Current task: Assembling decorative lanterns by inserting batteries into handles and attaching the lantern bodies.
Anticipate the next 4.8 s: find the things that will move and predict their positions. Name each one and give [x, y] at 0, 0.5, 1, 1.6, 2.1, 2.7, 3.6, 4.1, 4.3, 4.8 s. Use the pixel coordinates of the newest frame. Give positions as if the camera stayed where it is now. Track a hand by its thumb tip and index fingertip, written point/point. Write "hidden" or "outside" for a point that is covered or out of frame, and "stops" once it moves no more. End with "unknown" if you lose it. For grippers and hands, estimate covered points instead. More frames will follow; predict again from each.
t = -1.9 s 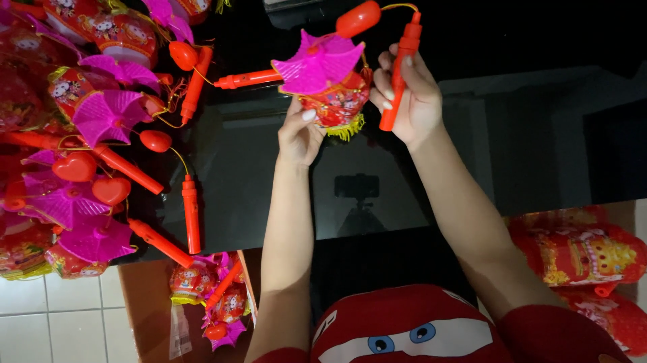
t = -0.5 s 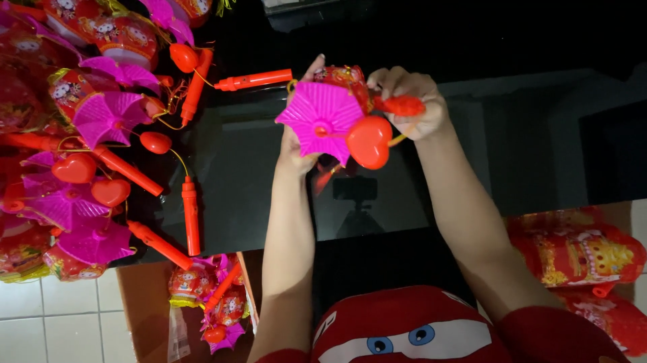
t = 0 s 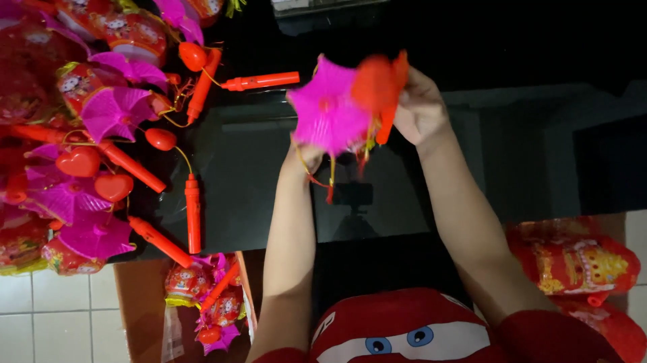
red lantern with pink roof: [336, 116] [311, 112] [287, 137] stops
red plastic handle tube: [391, 101] [386, 109] [410, 134] [409, 124] stops
left hand: [332, 110]/[329, 85] [311, 101]/[286, 111] [410, 101]/[418, 93] [394, 107]/[401, 90] [387, 106]/[393, 91] [384, 104]/[392, 89] [376, 100]/[385, 86] [379, 102]/[388, 88] [383, 103]/[392, 89] [383, 103]/[392, 92]
right hand: [398, 94]/[392, 69] [382, 111]/[379, 84] [420, 128]/[413, 115] [432, 129]/[415, 145] [429, 139]/[430, 130] [435, 142]/[430, 134] [429, 142]/[431, 129] [423, 145]/[440, 120] [423, 142]/[424, 134] [420, 143]/[421, 135]

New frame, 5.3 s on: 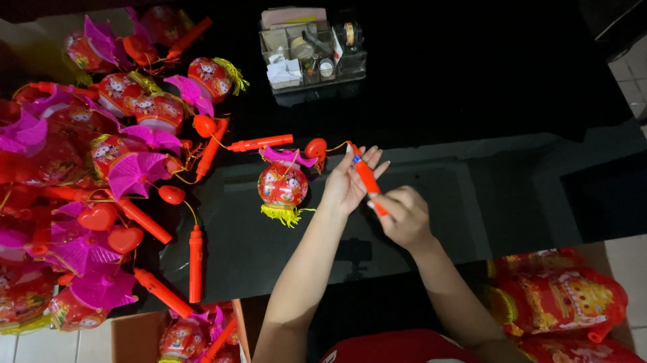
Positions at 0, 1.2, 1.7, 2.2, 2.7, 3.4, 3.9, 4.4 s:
red plastic handle tube: [371, 188] [402, 136] [350, 157] [362, 147] [390, 133] [355, 158] [358, 164] [360, 163]
blue and white battery: hidden [355, 168] [342, 157] [358, 152] [356, 147] stops
left hand: [352, 146]/[365, 148] [343, 143]/[363, 141] [323, 143]/[339, 132] [328, 141]/[336, 137] [329, 143]/[336, 132] [327, 143]/[331, 139] [328, 144]/[332, 141] [329, 144]/[334, 135]
right hand: [374, 199]/[371, 196] [410, 103]/[396, 114] [338, 167]/[337, 146] [356, 154]/[355, 137] [392, 127]/[386, 119] [365, 172]/[364, 169] [363, 175]/[366, 171] [372, 173]/[373, 170]

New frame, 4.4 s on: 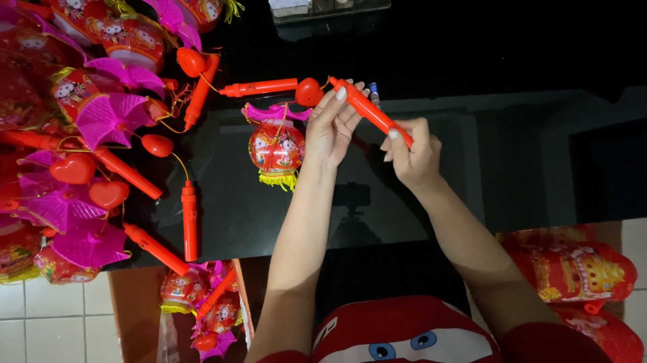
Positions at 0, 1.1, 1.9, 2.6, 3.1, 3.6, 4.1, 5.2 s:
red lantern with pink roof: [277, 146] [277, 146] [279, 149] [279, 151] [231, 231] [172, 336] [220, 294] [220, 294]
red lantern with pink roof: [200, 12] [200, 12] [200, 12] hidden hidden hidden hidden [370, 138]
red plastic handle tube: [378, 117] [367, 113] [375, 125] [401, 128] [370, 169] [182, 279] [207, 310] [207, 310]
left hand: [344, 92]/[350, 80] [337, 99]/[343, 78] [348, 105]/[352, 85] [383, 167]/[379, 142] [299, 275]/[223, 217] [194, 319]/[172, 322] [196, 326]/[158, 336] [333, 217]/[296, 121]
right hand: [392, 131]/[393, 127] [394, 124]/[377, 134] [393, 119]/[387, 153] [407, 141]/[402, 126] [374, 185]/[326, 164] [190, 286]/[186, 285] [192, 244]/[175, 231] [379, 48]/[389, 3]

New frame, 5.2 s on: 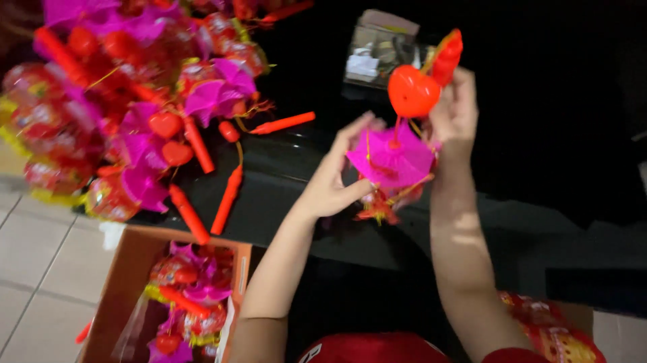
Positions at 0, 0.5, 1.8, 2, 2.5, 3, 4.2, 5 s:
red lantern with pink roof: [394, 171] [427, 199] [422, 204] [420, 205] [424, 204] [407, 186] [378, 155] [387, 146]
left hand: [378, 183]/[369, 116] [426, 170]/[437, 154] [418, 166]/[427, 148] [421, 167]/[424, 159] [386, 136]/[381, 143] [410, 197]/[412, 133] [384, 168]/[400, 134] [393, 170]/[380, 127]
right hand: [430, 91]/[441, 70] [466, 134]/[447, 116] [463, 150]/[441, 124] [453, 145]/[435, 127] [483, 143]/[454, 130] [450, 132]/[451, 113] [442, 132]/[441, 126] [393, 168]/[408, 116]

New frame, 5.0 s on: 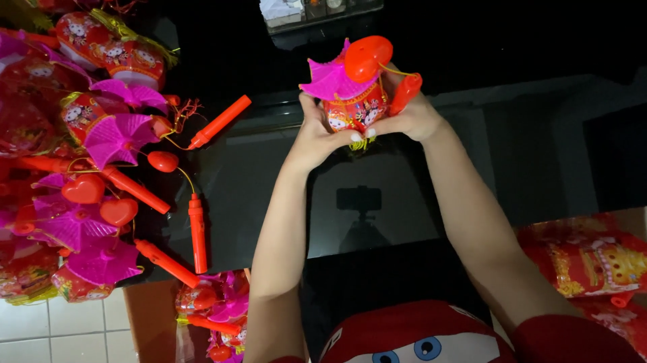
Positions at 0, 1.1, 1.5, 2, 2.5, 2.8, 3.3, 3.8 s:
red lantern with pink roof: [352, 99] [356, 85] [378, 65] [368, 76] [372, 73] [366, 76] [376, 77] [370, 96]
left hand: [361, 142]/[329, 90] [374, 126]/[335, 78] [349, 115]/[364, 113] [351, 116]/[349, 89] [350, 111]/[315, 71] [345, 104]/[340, 99] [324, 105]/[317, 100] [316, 91]/[307, 75]
right hand: [360, 140]/[355, 68] [356, 126]/[379, 60] [364, 105]/[398, 41] [357, 117]/[392, 56] [365, 110]/[397, 53] [361, 113]/[388, 60] [377, 113]/[400, 50] [387, 135]/[387, 85]

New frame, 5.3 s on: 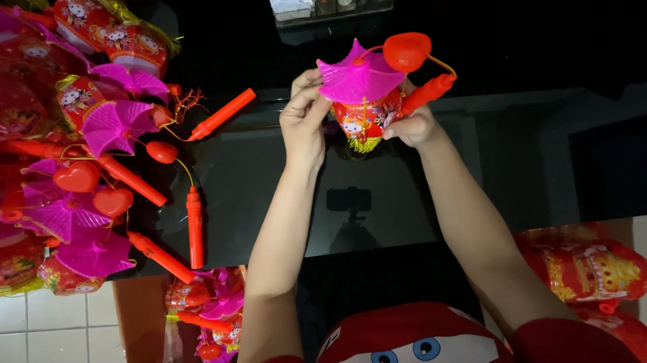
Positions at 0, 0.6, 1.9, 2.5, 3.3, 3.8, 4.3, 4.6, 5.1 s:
red lantern with pink roof: [364, 104] [357, 106] [347, 90] [317, 85] [331, 80] [359, 46] [356, 52] [358, 55] [357, 57]
left hand: [331, 93]/[330, 87] [326, 92]/[328, 89] [372, 120]/[333, 80] [331, 121]/[310, 75] [340, 122]/[340, 81] [353, 112]/[352, 105] [345, 101]/[347, 98] [351, 110]/[356, 104] [343, 102]/[345, 102]
right hand: [378, 135]/[374, 82] [367, 132]/[364, 90] [352, 128]/[380, 67] [409, 105]/[390, 78] [347, 92]/[379, 80] [381, 56]/[395, 39] [374, 64]/[400, 68] stops

